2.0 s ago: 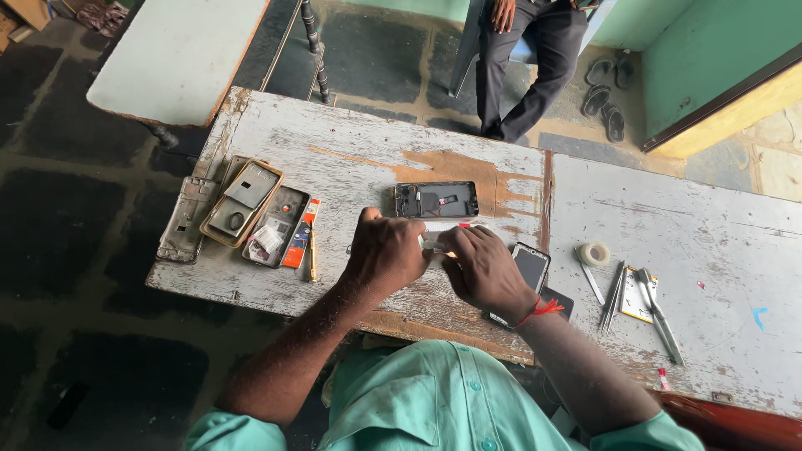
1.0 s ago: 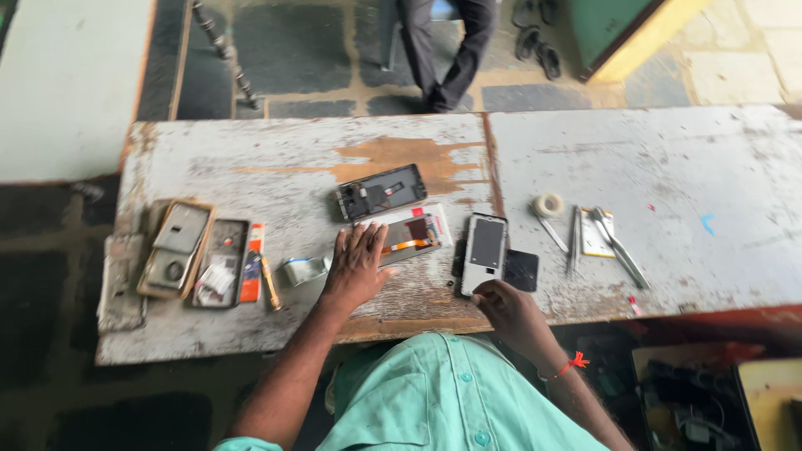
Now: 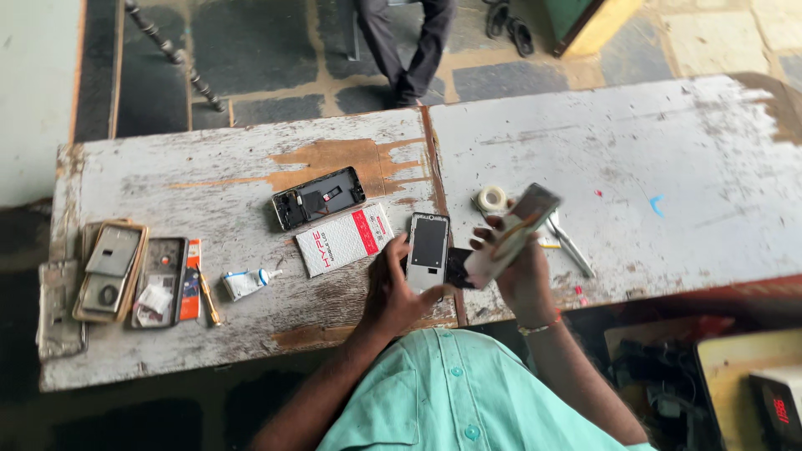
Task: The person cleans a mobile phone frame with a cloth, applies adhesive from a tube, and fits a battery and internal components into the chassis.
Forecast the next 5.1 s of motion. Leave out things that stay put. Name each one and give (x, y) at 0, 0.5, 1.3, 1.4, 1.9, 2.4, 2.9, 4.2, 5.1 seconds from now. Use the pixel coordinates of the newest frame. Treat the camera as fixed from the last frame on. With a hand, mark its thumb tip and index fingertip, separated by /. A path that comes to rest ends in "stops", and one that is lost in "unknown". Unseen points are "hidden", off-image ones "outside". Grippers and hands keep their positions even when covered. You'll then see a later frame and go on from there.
replacement display panel with orange flex cable: (513, 234) (514, 231) (488, 270) (463, 282) (370, 287) (384, 279) (381, 276) (370, 277) (315, 266)
phone chassis with circuit board: (427, 254) (427, 260) (452, 278) (448, 283) (416, 283) (400, 282) (394, 280) (388, 282) hidden
left hand: (450, 295)/(400, 234) (450, 307)/(402, 275) (420, 294)/(381, 226) (414, 296)/(379, 225) (375, 290)/(353, 221) (377, 290)/(357, 213) (376, 286)/(352, 213) (365, 282)/(344, 210) (254, 255)/(291, 208)
right hand: (539, 236)/(508, 208) (539, 212)/(492, 202) (473, 286)/(445, 226) (448, 292)/(424, 229) (387, 293)/(367, 232) (414, 302)/(396, 240) (409, 301)/(390, 241) (400, 310)/(372, 246) (418, 255)/(411, 231)

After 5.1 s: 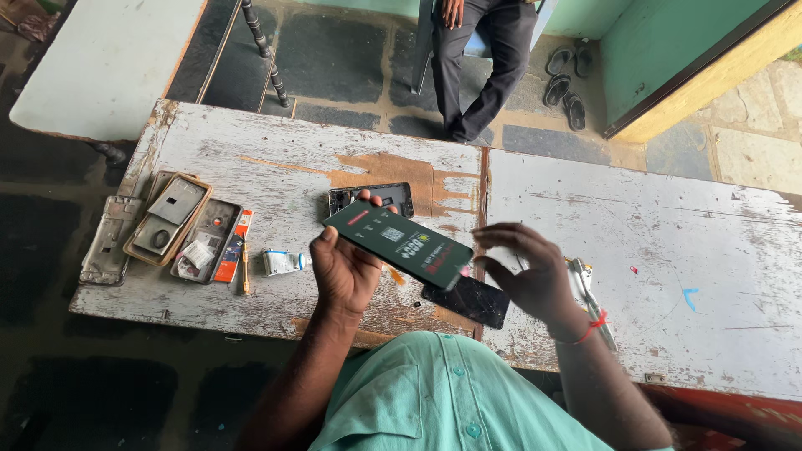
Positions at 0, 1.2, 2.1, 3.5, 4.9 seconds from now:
phone chassis with circuit board: hidden hidden (411, 259) (399, 295) (401, 287)
left hand: (330, 228)/(365, 197) (381, 260)/(369, 198) (395, 264)/(370, 235) (373, 320)/(376, 268) (382, 334)/(379, 301)
right hand: (474, 264)/(476, 238) (419, 309)/(418, 247) (447, 255)/(433, 262) (428, 320)/(419, 283) (405, 312)/(395, 296)

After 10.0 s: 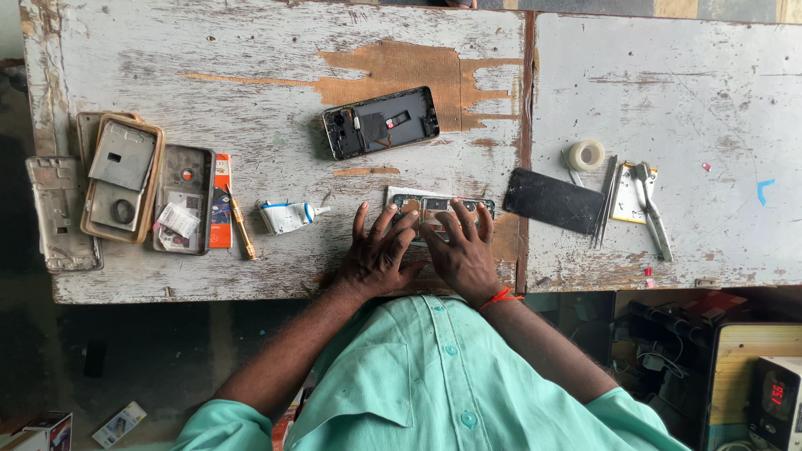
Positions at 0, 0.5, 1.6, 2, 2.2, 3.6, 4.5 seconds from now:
left hand: (422, 262)/(412, 232) (421, 258)/(412, 229) (427, 265)/(413, 226) (422, 242)/(421, 216) (419, 243)/(421, 215) (421, 245)/(423, 219) (429, 253)/(423, 217)
right hand: (433, 244)/(420, 225) (431, 246)/(421, 224) (429, 260)/(428, 228) (475, 257)/(466, 233) (472, 253)/(461, 228) (444, 264)/(428, 224) (464, 278)/(450, 224)

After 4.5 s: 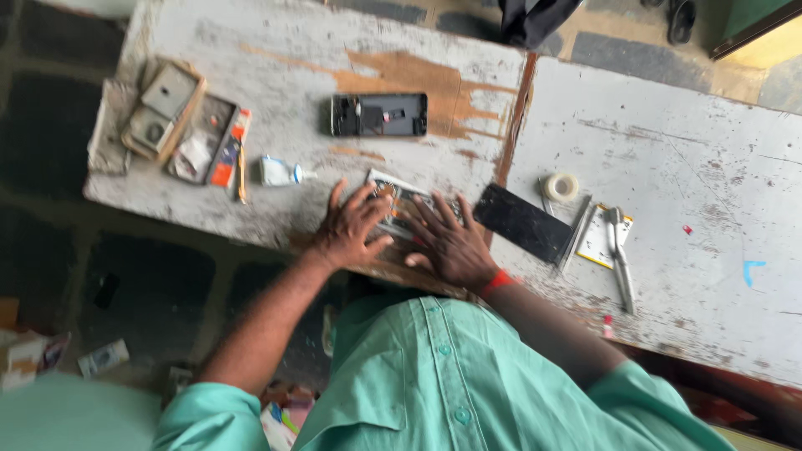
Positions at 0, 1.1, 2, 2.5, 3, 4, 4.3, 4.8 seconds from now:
white battery with yellow edges: (604, 237) (604, 237) (534, 214) (422, 212) (421, 211) (418, 216) (413, 211) (424, 211)
grey toothbrush: (622, 259) (670, 227) (646, 255) stops
left hand: (387, 241)/(387, 206) (384, 210)/(384, 199) (388, 221)/(392, 200) (386, 217)/(391, 203) (389, 218)/(394, 209) (383, 229)/(387, 215) (381, 241)/(385, 212) (382, 257)/(385, 210)
right hand: (406, 262)/(405, 212) (617, 227)/(643, 228) (539, 238)/(542, 230) (418, 241)/(406, 218) (422, 238)/(413, 218) (421, 230)/(413, 220) (425, 240)/(409, 220) (410, 239)/(413, 214)

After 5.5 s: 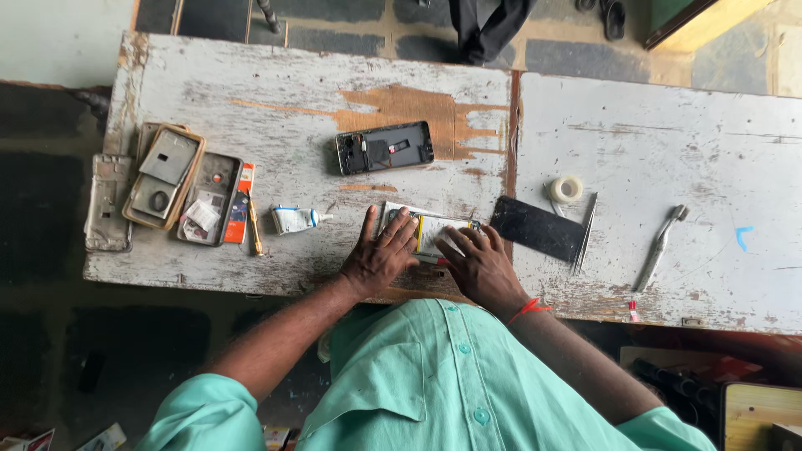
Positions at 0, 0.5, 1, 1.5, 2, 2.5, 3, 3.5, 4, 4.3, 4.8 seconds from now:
black plastic inner phone frame: (383, 148) (387, 148) (393, 137) (436, 213) (416, 231) (380, 222) (356, 260) (345, 267) (335, 264) stops
thin antenna cable: hidden hidden hidden (385, 158) (385, 158) (385, 158) (396, 164) (433, 208) (443, 235) hidden hidden
left hand: (415, 264)/(411, 240) (385, 183)/(380, 133) (365, 182)/(367, 112) (397, 245)/(406, 173) (382, 234)/(376, 205) (333, 222)/(340, 209) (313, 257)/(318, 245) (308, 264)/(303, 251) (358, 266)/(351, 251) (428, 280)/(423, 250) (427, 274)/(418, 234)
right hand: (445, 266)/(438, 241) (516, 245)/(516, 238) (504, 255)/(510, 241) (492, 249)/(506, 227) (472, 228)/(471, 218) (432, 187)/(431, 189) (401, 162)/(403, 166) (446, 213)/(447, 208) (456, 254)/(448, 243) (435, 217)/(436, 212) (433, 220)/(436, 216)

